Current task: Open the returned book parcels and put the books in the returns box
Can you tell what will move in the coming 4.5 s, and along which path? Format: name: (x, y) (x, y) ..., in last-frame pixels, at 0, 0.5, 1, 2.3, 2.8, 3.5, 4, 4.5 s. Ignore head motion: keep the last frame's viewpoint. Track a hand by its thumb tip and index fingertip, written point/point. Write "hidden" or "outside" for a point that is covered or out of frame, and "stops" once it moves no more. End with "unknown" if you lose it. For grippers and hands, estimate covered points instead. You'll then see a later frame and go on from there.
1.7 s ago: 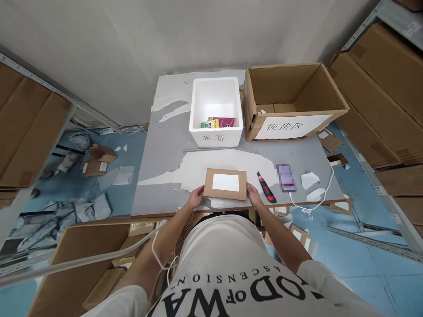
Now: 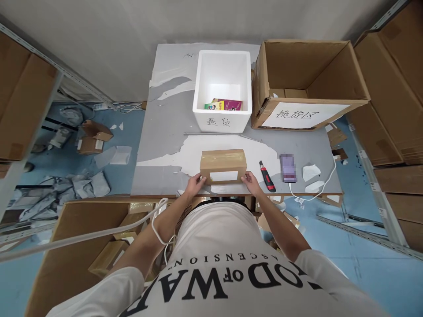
left hand: (207, 178)/(207, 175) (205, 175)/(204, 170) (206, 184)/(206, 177) (205, 179)/(204, 171) (202, 167)/(202, 176) (206, 182)/(206, 175) (204, 167)/(205, 168) (211, 167)/(203, 164)
right hand: (240, 176)/(241, 174) (244, 174)/(241, 179) (238, 187)/(239, 179) (240, 180)/(241, 174) (242, 169)/(243, 172) (241, 184)/(241, 179) (244, 168)/(245, 169) (259, 180)/(267, 175)

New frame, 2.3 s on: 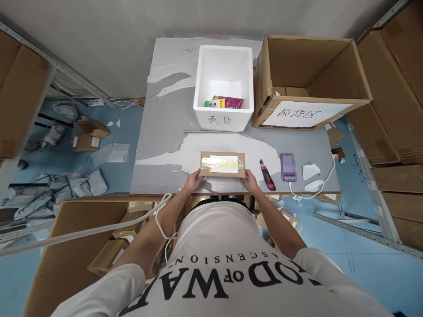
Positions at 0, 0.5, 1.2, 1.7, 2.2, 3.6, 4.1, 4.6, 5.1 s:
red and black utility knife: (267, 176) (267, 176) (267, 176) (267, 176) (265, 171) (240, 159) (273, 160) (256, 169) (259, 174)
left hand: (205, 177)/(204, 169) (203, 166)/(202, 175) (206, 181)/(206, 174) (205, 165)/(205, 166) (212, 166)/(203, 163) (209, 162)/(205, 162) (210, 161)/(203, 160) (229, 173)/(224, 149) (228, 170)/(224, 147)
right hand: (241, 179)/(241, 172) (243, 168)/(244, 171) (241, 183)/(241, 177) (245, 167)/(246, 167) (260, 179)/(267, 174) (248, 162)/(234, 159) (278, 168)/(270, 157) (260, 173)/(259, 165) (262, 180)/(258, 171)

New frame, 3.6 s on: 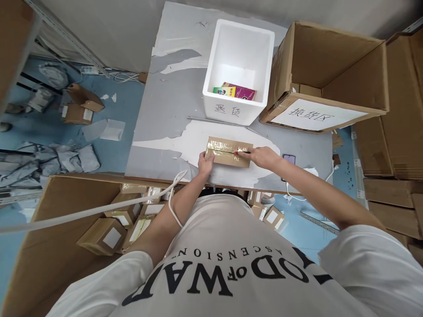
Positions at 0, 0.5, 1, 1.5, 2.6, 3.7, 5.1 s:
red and black utility knife: (246, 154) (281, 159) (264, 166) (265, 171) (261, 143) (248, 174) (264, 164)
left hand: (213, 154)/(208, 152) (214, 153)/(206, 150) (231, 167)/(230, 142) (231, 164)/(230, 140) (209, 163)/(208, 159) (221, 136)/(221, 135) (227, 163)/(225, 139)
right hand: (253, 158)/(239, 154) (283, 169)/(276, 157) (263, 171)/(262, 162) (264, 178)/(261, 168) (257, 144)/(257, 145) (243, 179)/(243, 177) (257, 169)/(259, 157)

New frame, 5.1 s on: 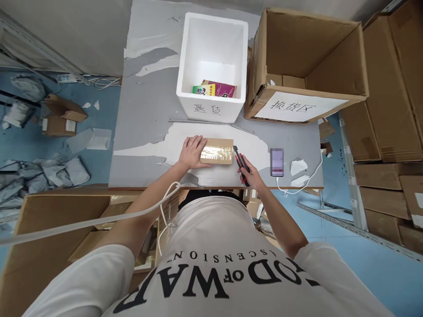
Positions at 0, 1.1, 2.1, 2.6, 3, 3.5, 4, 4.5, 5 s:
red and black utility knife: (241, 165) (252, 169) (237, 179) stops
left hand: (211, 165)/(207, 140) (209, 158)/(206, 142) (207, 178)/(207, 160) (204, 177)/(207, 162) (196, 163)/(200, 151) (189, 160)/(195, 137) (199, 157)/(205, 157) (201, 165)/(192, 146) (201, 171)/(187, 140)
right hand: (241, 168)/(243, 155) (251, 175)/(254, 163) (218, 149)/(219, 144) (220, 131)/(225, 132) (216, 157)/(217, 145) (224, 170)/(217, 165) (222, 159)/(212, 159) (219, 166)/(229, 146) (222, 159)/(225, 144)

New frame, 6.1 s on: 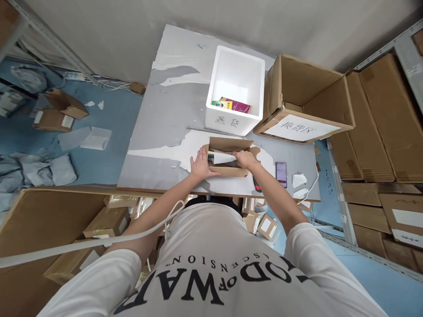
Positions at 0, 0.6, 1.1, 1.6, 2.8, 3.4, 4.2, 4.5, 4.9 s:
small cardboard parcel with white label: (229, 158) (220, 153) stops
turquoise children's book: hidden (258, 136) (225, 152) (228, 155) (231, 150) (237, 165) (238, 164) (241, 169) (238, 164)
translucent white wrapping sleeve: (225, 158) (239, 132) (228, 155) (230, 159) (159, 154) stops
left hand: (220, 174)/(206, 148) (208, 154)/(202, 138) (218, 156)/(218, 155) (210, 152)/(213, 154) (223, 164)/(218, 161) (217, 174)/(214, 173) (218, 181)/(218, 178) (217, 182)/(219, 182) (227, 189)/(228, 183)
right hand: (240, 160)/(235, 157) (261, 149)/(261, 140) (251, 167)/(242, 158) unknown

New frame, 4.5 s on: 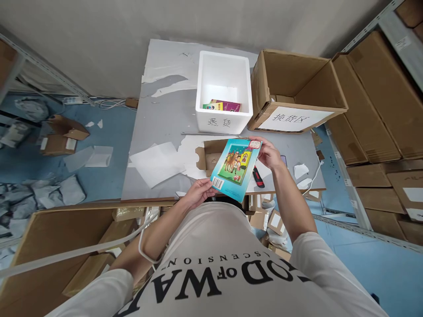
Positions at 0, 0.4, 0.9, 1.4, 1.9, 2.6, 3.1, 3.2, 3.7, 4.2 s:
turquoise children's book: (236, 167) (231, 162) (230, 158) (233, 156) (235, 156) (235, 150) (237, 148) (236, 147) (233, 86) hidden
left hand: (214, 183)/(216, 182) (224, 188)/(226, 183) (217, 178)/(216, 180) (223, 173)/(221, 177) (225, 176)/(225, 179) (230, 178)/(229, 173) (224, 170)/(223, 170) (224, 169)/(223, 168) (214, 165)/(213, 166) (206, 183)/(201, 180)
right hand: (254, 147)/(248, 140) (242, 140)/(241, 139) (240, 140)/(236, 137) (246, 139)/(244, 135) (251, 133)/(245, 130) (249, 130)/(246, 129) (247, 128)/(245, 126) (246, 127)/(245, 126) (248, 86)/(245, 85) unknown

